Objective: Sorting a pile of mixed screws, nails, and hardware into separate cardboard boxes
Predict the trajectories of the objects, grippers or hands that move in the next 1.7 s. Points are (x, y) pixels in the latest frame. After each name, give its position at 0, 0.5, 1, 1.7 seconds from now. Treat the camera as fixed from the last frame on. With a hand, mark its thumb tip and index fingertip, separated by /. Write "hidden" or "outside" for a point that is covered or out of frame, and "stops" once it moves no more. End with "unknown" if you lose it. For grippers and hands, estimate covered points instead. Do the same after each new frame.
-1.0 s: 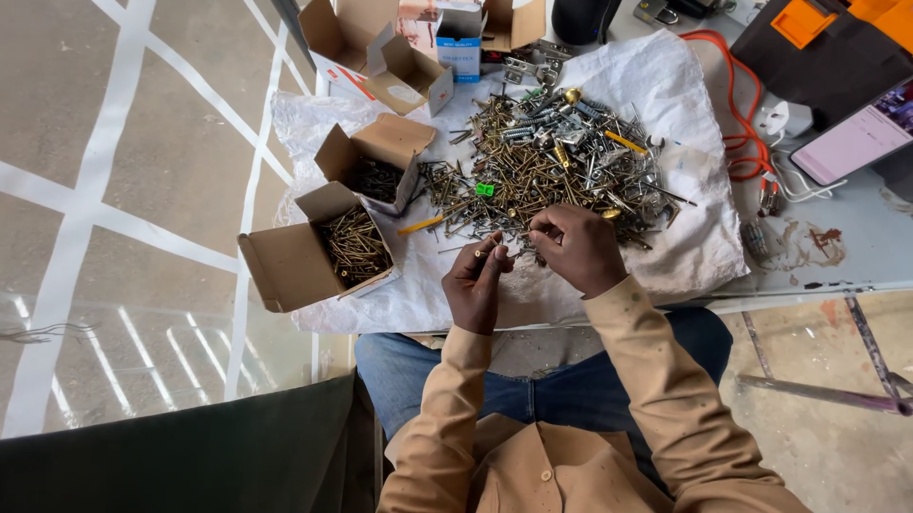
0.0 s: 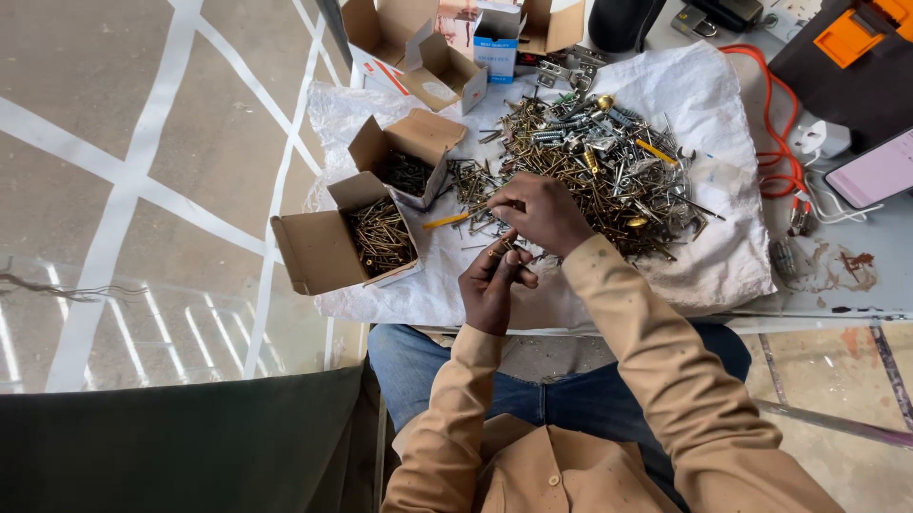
left hand: (512, 254)/(515, 234) (523, 263)/(525, 246) (528, 266)/(529, 252) (508, 242)/(512, 230)
right hand: (499, 210)/(496, 204) (480, 223)/(482, 219) (484, 232)/(487, 225) (528, 234)/(527, 226)

